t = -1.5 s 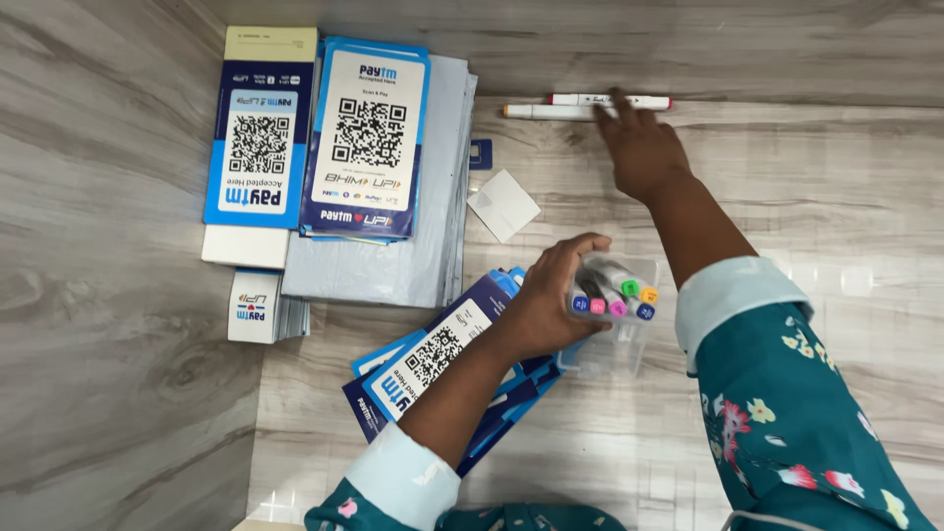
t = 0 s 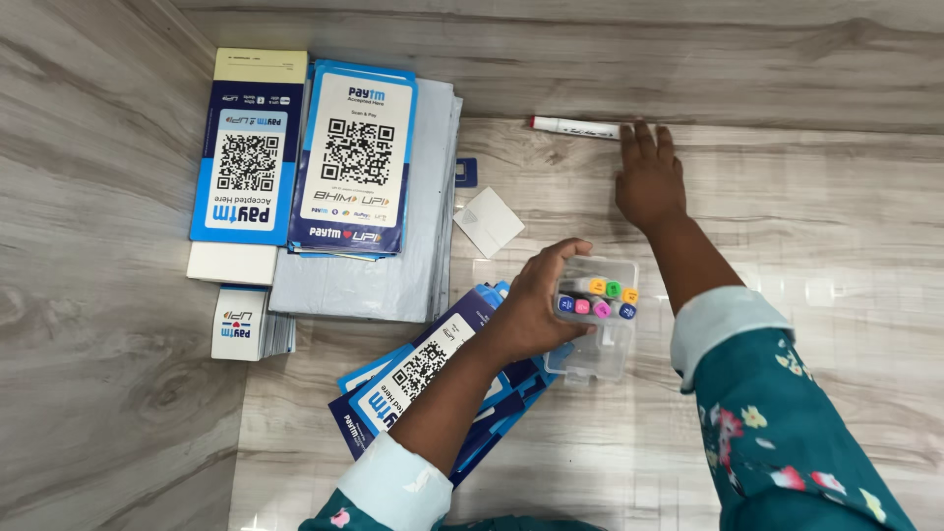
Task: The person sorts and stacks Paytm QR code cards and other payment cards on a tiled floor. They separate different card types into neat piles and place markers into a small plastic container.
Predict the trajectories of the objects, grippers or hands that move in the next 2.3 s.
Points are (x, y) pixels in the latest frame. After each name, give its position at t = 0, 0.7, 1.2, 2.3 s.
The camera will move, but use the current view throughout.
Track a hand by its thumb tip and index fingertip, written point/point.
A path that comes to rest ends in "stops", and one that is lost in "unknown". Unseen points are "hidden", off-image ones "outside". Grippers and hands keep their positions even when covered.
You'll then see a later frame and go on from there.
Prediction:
clear plastic marker container: (596, 310) (603, 320) (612, 314) (557, 172)
white marker with red caps: (593, 130) (662, 277) (599, 282) hidden
left hand: (595, 334)/(588, 246) (612, 349)/(587, 220) (573, 401)/(560, 254) (551, 224)/(510, 127)
right hand: (620, 173)/(626, 128) (690, 273)/(696, 275) (614, 327)/(646, 272) (601, 151)/(589, 154)

